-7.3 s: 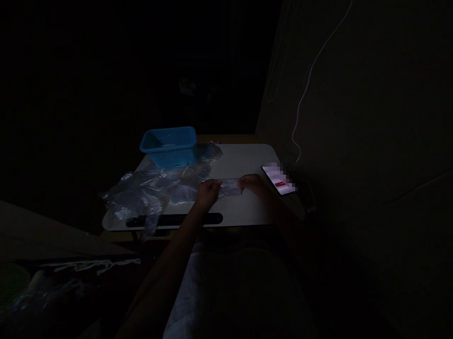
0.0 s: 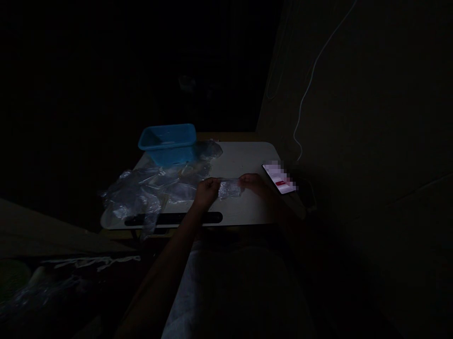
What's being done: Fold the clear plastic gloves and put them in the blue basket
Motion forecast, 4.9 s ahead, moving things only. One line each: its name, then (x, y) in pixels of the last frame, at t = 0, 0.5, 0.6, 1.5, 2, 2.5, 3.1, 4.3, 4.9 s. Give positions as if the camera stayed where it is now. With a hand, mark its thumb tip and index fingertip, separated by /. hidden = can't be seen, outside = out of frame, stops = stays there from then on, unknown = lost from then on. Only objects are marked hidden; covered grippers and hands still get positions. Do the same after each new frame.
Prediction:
folded clear plastic glove: (230, 188) (231, 181) (233, 176) (175, 119) (162, 141) (164, 141) stops
clear plastic glove: hidden hidden hidden hidden hidden hidden (202, 158) (230, 181) (229, 180)
clear plastic glove: (151, 218) (151, 218) (151, 218) (151, 218) (151, 218) (151, 218) (151, 218) (151, 218) (185, 230)
left hand: (219, 181)/(221, 185) (214, 175)/(218, 180) (213, 172)/(216, 176) (141, 143)/(143, 142) (148, 146)/(150, 144) (144, 143)/(151, 144) (159, 156)/(164, 152) (225, 176)/(225, 180) (200, 203)/(205, 190)
right hand: (237, 183)/(239, 183) (240, 177)/(241, 180) (241, 173)/(242, 175) (191, 126)/(192, 125) (173, 145)/(174, 141) unknown

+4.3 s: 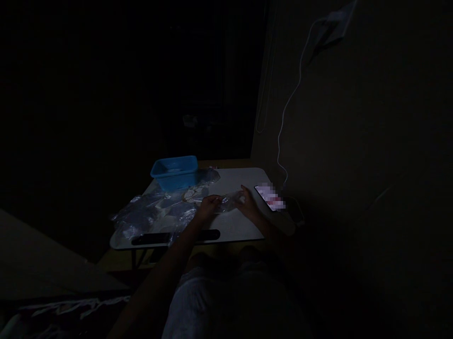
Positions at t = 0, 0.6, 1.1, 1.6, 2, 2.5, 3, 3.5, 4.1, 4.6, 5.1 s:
clear plastic glove: (175, 238) (186, 250) (173, 205) (186, 218) (181, 211) stops
left hand: (223, 197)/(223, 201) (201, 223)/(205, 211) (183, 184)/(185, 178) (196, 195)/(197, 187) (215, 201)/(217, 196) (218, 209)/(217, 195) (220, 209)/(219, 199) (209, 200)/(211, 196) (220, 212)/(222, 205) (214, 204)/(217, 206) unknown
right hand: (235, 202)/(237, 188) (238, 197)/(236, 198) (238, 198)/(236, 199) (239, 198)/(235, 195) (239, 196)/(235, 196) (240, 196)/(236, 195) (237, 190)/(233, 191) (237, 212)/(228, 208) (241, 214)/(232, 210) (239, 214)/(233, 212) (238, 212)/(236, 214)

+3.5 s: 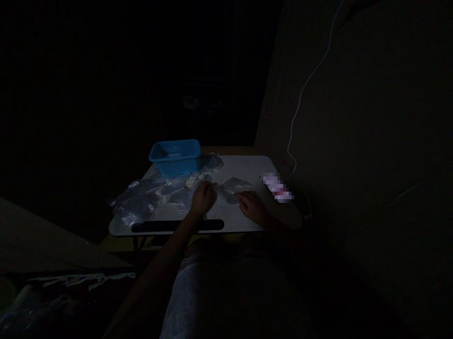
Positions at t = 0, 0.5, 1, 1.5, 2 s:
left hand: (211, 188)/(214, 184) (222, 201)/(225, 193) (217, 192)/(219, 195) unknown
right hand: (241, 202)/(232, 197) (244, 204)/(235, 200) (242, 203)/(236, 202) (241, 202)/(240, 204) (241, 209)/(240, 212)

